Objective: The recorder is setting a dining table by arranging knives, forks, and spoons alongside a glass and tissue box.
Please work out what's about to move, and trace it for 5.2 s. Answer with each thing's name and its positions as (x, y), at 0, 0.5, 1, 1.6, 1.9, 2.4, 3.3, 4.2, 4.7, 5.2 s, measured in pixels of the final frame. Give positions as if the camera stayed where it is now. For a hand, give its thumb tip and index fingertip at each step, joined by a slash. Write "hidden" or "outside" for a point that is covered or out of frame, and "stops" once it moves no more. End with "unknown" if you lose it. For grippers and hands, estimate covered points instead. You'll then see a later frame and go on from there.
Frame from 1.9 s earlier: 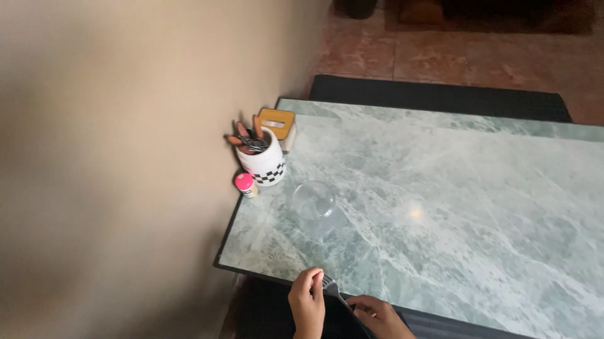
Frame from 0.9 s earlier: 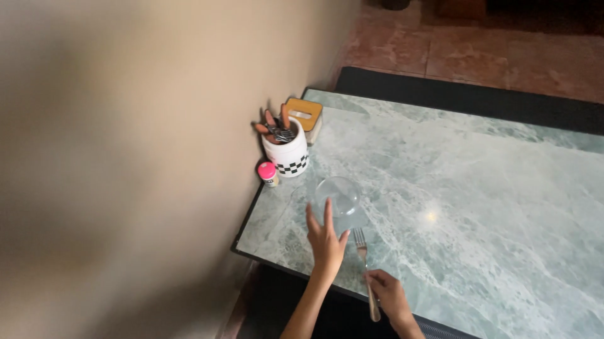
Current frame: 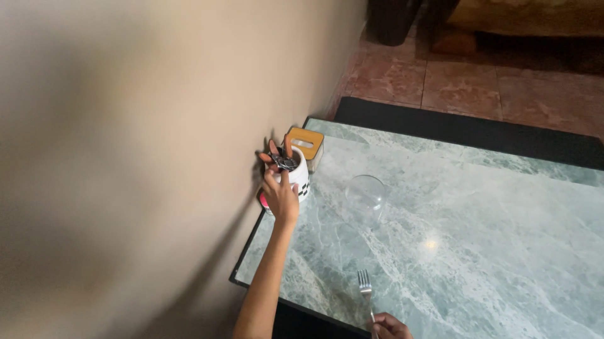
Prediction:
white checkered utensil holder: (293, 175) (292, 185) (375, 241) (520, 240) (516, 243) (499, 239) stops
silver fork: (371, 311) (374, 309) (403, 322) (464, 337) outside (383, 321) (328, 254) (327, 255) (327, 255) (328, 260)
wooden-handled steak knife: hidden hidden hidden hidden hidden (526, 211) (526, 211) (526, 211) (585, 211) (412, 285)
left hand: (295, 187)/(285, 168) (289, 191)/(288, 177) (354, 265)/(351, 243) (493, 253)/(505, 241) (485, 263)/(492, 237) outside/(371, 337) (325, 272)/(319, 268) (323, 277)/(315, 267) (320, 276)/(313, 269) (375, 295)/(372, 279)
right hand: (374, 322)/(370, 319) (377, 322)/(375, 322) (398, 334)/(395, 331) outside outside (379, 332)/(376, 334) (409, 316)/(409, 311) (510, 254)/(511, 253) outside (410, 324)/(417, 316)

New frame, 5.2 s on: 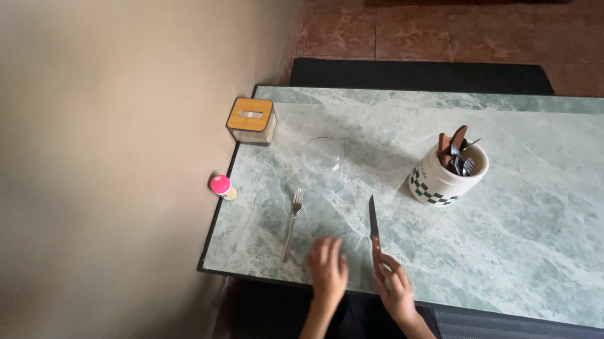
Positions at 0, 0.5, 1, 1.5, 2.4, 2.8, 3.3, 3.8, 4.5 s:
left hand: (342, 254)/(337, 239) (362, 266)/(364, 245) (368, 266)/(370, 245) (382, 275)/(379, 244) (378, 268)/(371, 244) stops
right hand: (377, 273)/(382, 265) (363, 278)/(365, 262) (366, 275)/(369, 260) (468, 201)/(472, 190) (455, 176)/(461, 155) (442, 172)/(444, 161) (451, 175)/(453, 153) (456, 168)/(457, 154) (462, 163)/(460, 154)

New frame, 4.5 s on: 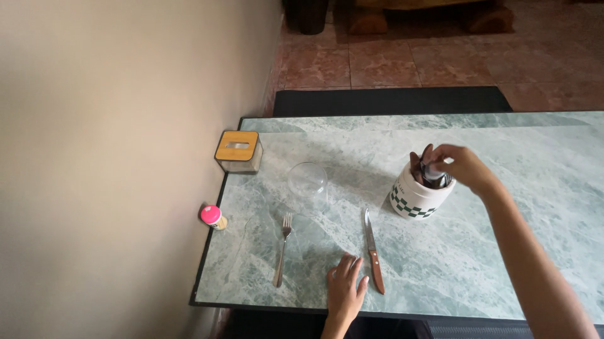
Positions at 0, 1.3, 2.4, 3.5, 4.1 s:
silver spoon: (433, 171) (265, 240) (273, 232) stops
left hand: (366, 277)/(358, 258) (266, 260)/(261, 254) (275, 252)/(270, 250) (287, 249)/(283, 246) (294, 251)/(283, 243)
right hand: (434, 171)/(432, 163) (372, 267)/(377, 248) stops

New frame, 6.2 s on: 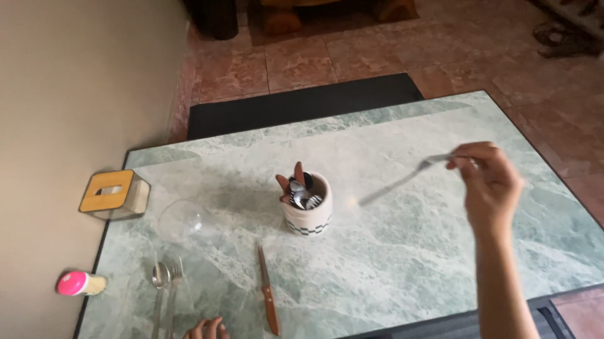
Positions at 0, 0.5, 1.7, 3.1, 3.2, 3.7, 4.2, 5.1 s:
silver fork: (408, 178) (481, 244) (471, 234) (379, 250) stops
wooden-handled steak knife: (299, 176) (299, 176) (299, 176) (299, 176) (299, 176) (299, 176) (289, 180) (493, 233)
left hand: (221, 321)/(220, 317) (320, 298)/(318, 290) (316, 299)/(313, 288) (322, 301)/(315, 287) stops
right hand: (454, 159)/(454, 156) (483, 201)/(479, 198) (475, 245)/(481, 243) (382, 261)/(387, 259) (382, 262)/(387, 260) (368, 240)/(377, 231) (295, 159)/(293, 153) (501, 259)/(508, 247)

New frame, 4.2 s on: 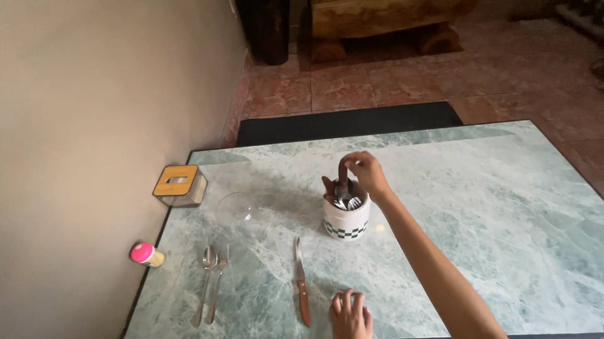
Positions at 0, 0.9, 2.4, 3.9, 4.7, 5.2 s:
wooden-handled steak knife: (343, 181) (555, 259) (558, 257) (550, 258) stops
right hand: (349, 162)/(347, 157) (567, 288)/(575, 277) (564, 278)/(572, 265) (434, 258)/(440, 258) (382, 201)/(385, 192) (362, 163)/(363, 163)

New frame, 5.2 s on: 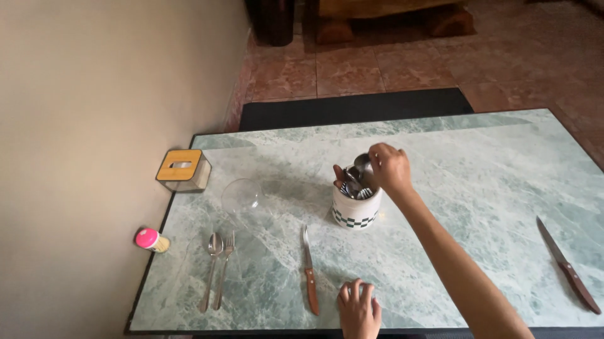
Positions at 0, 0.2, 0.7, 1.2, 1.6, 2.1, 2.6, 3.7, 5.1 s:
silver spoon: (363, 168) (389, 148) (422, 253) stops
left hand: (376, 303)/(371, 289) (377, 300)/(372, 288) (377, 297)/(372, 283) (376, 295)/(372, 282) (376, 294)/(371, 281) (375, 295)/(371, 281) (373, 294)/(370, 281) (375, 292)/(371, 279) (320, 289)/(307, 277)
right hand: (372, 156)/(372, 156) (431, 127)/(430, 126) (420, 212)/(418, 209) (424, 225)/(425, 217) (423, 254)/(430, 249) (438, 254)/(446, 247) (436, 260)/(443, 250) (446, 275)/(453, 267) (456, 281)/(459, 281)

